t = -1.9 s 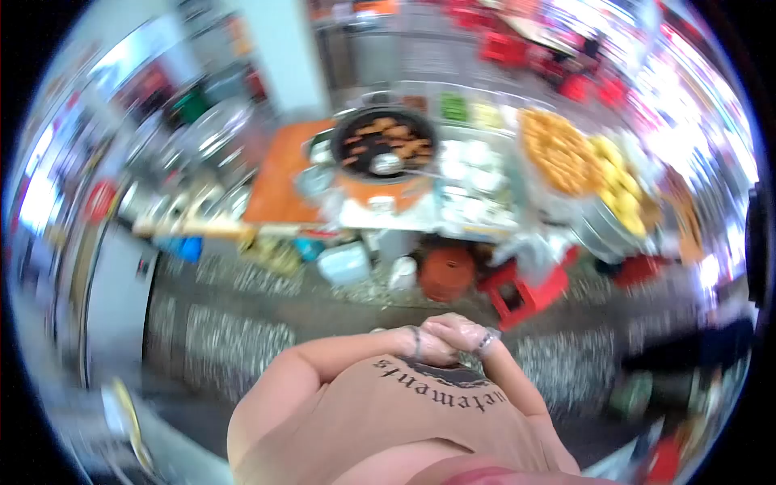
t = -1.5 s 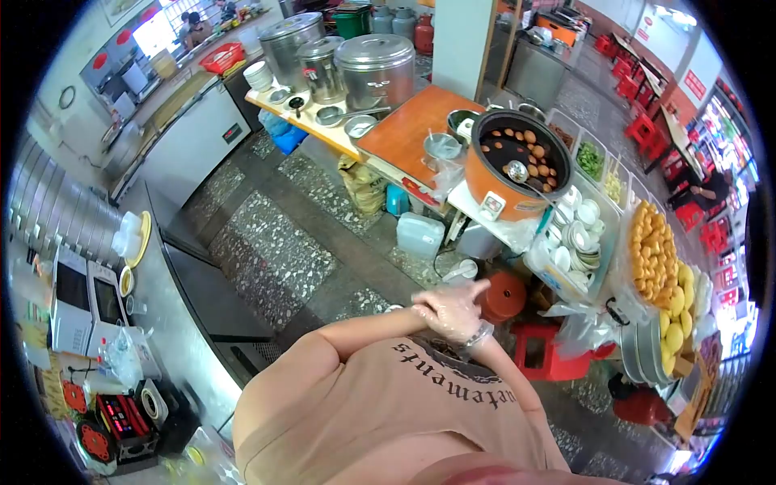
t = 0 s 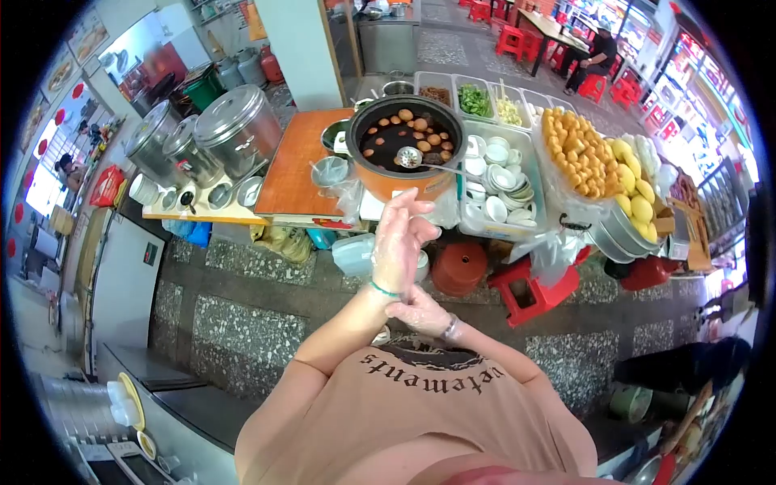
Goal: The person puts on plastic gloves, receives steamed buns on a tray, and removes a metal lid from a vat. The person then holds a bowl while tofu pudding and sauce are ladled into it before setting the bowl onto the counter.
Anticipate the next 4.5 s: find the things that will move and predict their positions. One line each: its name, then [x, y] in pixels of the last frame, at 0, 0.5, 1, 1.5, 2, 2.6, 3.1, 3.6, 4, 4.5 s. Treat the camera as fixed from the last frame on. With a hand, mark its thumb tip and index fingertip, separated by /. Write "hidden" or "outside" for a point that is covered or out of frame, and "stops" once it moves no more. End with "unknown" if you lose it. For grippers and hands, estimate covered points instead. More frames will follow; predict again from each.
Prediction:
left hand: [405, 213]/[414, 195] [376, 217]/[402, 205] [440, 304]/[442, 288] [466, 316]/[461, 305] [461, 314]/[451, 273] [461, 316]/[447, 294] [440, 278]/[446, 246] [454, 311]/[464, 301] [459, 313]/[456, 264] [460, 293]/[465, 297]
right hand: [389, 310]/[384, 281] [391, 319]/[395, 323] [416, 308]/[407, 298] [433, 265]/[412, 253] [438, 268]/[411, 248] [427, 276]/[405, 253] [436, 281]/[440, 241] [419, 305]/[418, 295] [424, 323]/[444, 271] [458, 287]/[439, 286]

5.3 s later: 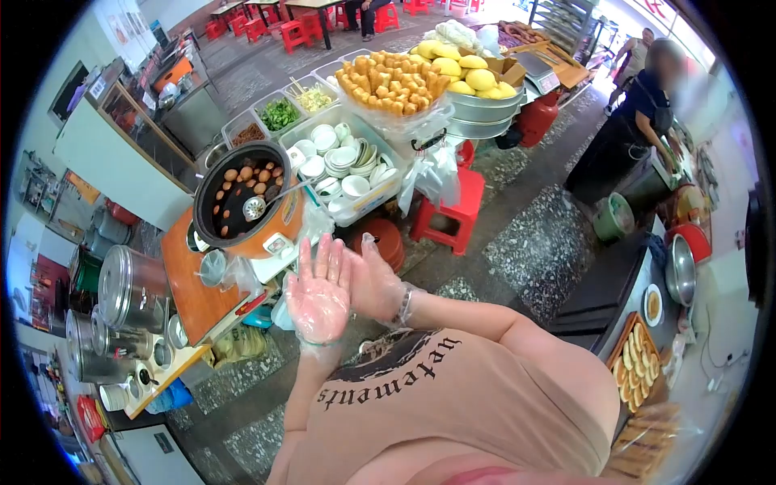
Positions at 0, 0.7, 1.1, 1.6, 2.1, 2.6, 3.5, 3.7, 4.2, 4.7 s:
left hand: [289, 275]/[308, 238] [359, 303]/[376, 280] [361, 283]/[351, 258] [388, 300]/[392, 287] [363, 262]/[377, 256] [330, 253]/[348, 251] [400, 291]/[400, 281] [407, 290]/[406, 279] [421, 277]/[403, 268] [423, 276]/[416, 283]
right hand: [335, 284]/[325, 250] [351, 347]/[322, 309] [348, 330]/[329, 288] [341, 306]/[347, 304] [328, 322]/[347, 312] [353, 297]/[355, 297] [359, 312]/[351, 299] [353, 300]/[346, 287] [378, 204]/[375, 194] [401, 189]/[399, 177]

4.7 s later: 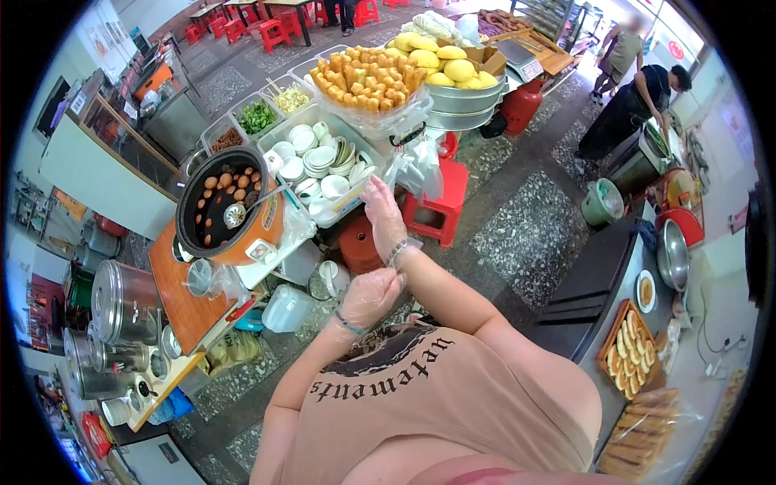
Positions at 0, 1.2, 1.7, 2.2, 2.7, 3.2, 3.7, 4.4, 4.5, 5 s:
left hand: [401, 279]/[394, 287] [236, 235]/[255, 196] [289, 259]/[255, 231] [306, 277]/[272, 246] [308, 282]/[276, 253] [311, 293]/[281, 266] [321, 300]/[292, 272] [270, 338]/[261, 327] [280, 338]/[270, 327] [362, 290]/[353, 275]
right hand: [374, 191]/[373, 178] [319, 308]/[332, 315] [297, 344]/[293, 339] [304, 351]/[297, 341] [320, 348]/[326, 349] [322, 351]/[318, 350] [333, 355]/[315, 347] [274, 340]/[270, 343] [240, 406]/[228, 406] [246, 392]/[246, 395]

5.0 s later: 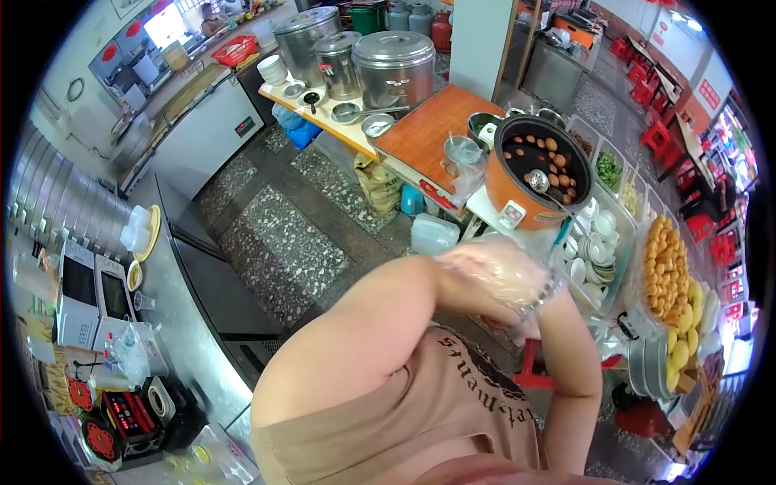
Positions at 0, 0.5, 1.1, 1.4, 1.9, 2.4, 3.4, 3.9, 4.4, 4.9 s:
left hand: [525, 337]/[534, 326] [539, 268]/[544, 268] [514, 319]/[514, 317] [510, 342]/[507, 335] [512, 333]/[520, 317] [535, 271]/[532, 285] [531, 296]/[513, 308] [538, 297]/[531, 320] [547, 319]/[519, 331] [581, 483]/[588, 477]
right hand: [463, 265]/[448, 259] [548, 275]/[533, 262] [512, 278]/[497, 277] [500, 293]/[492, 284] [478, 277]/[481, 263] [548, 275]/[519, 265] [537, 294]/[525, 304] [542, 297]/[521, 303] [522, 334]/[540, 323] outside/[594, 476]

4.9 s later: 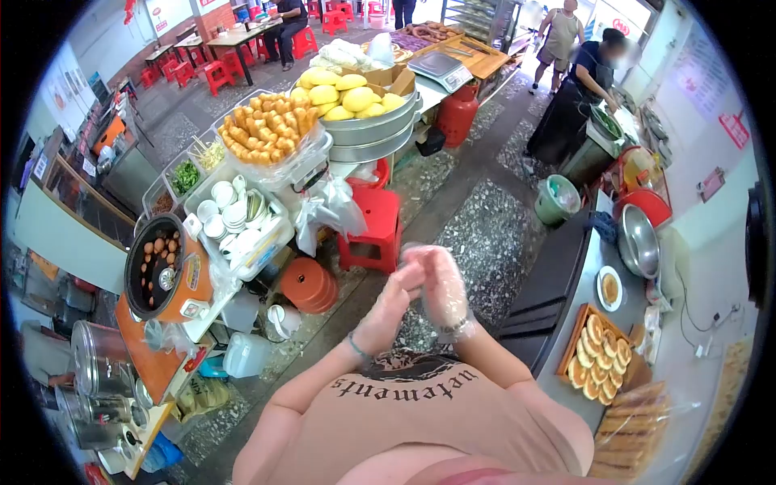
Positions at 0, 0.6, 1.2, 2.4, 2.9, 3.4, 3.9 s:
left hand: [405, 292]/[417, 264] [444, 120]/[424, 100] [468, 62]/[460, 65] [514, 34]/[517, 38] [484, 18]/[478, 19] [488, 21]/[483, 22] [497, 23]/[494, 24]
right hand: [438, 254]/[417, 254] [475, 150]/[486, 121] [533, 91]/[539, 93] [518, 34]/[508, 36] [508, 20]/[503, 20] [505, 12]/[509, 10] [505, 12]/[506, 13]

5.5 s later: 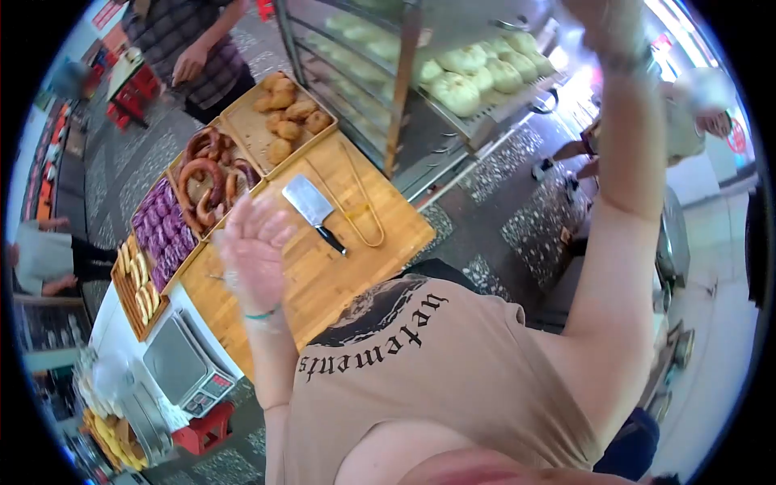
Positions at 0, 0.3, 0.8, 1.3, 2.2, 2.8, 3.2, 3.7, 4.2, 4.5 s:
perforated metal steamer drawer: [491, 87] [491, 87] [491, 87] [491, 87] [491, 87] [491, 87] [491, 87] [492, 82] [463, 60] [474, 56]
white rectangular tray: hidden [354, 190] [359, 192] [405, 151] [406, 155] [394, 166] [408, 164] [280, 172] [228, 179] [209, 144]
white steamed bun: [463, 58] [463, 58] [463, 58] [475, 64] [382, 162] [375, 175] [385, 170] [264, 197] [218, 201] [202, 160]
white steamed bun: [455, 93] [455, 93] [455, 93] [455, 93] [455, 93] [485, 109] [437, 127] [276, 132] [216, 143] [199, 114]
left hand: [224, 237]/[248, 199] [304, 232]/[312, 204] [321, 232]/[322, 204] [363, 177]/[357, 162] [341, 158]/[357, 146] [331, 177]/[344, 169] [347, 184]/[354, 166] [225, 220]/[245, 190] [190, 236]/[199, 209] [177, 189]/[187, 169]
right hand: outside [443, 157]/[439, 134] [516, 82]/[516, 92] [472, 61]/[472, 50] [466, 66]/[470, 65] [479, 116]/[466, 90] [450, 90]/[436, 66] [490, 138]/[522, 118] [445, 87]/[464, 60] [428, 190]/[422, 98]

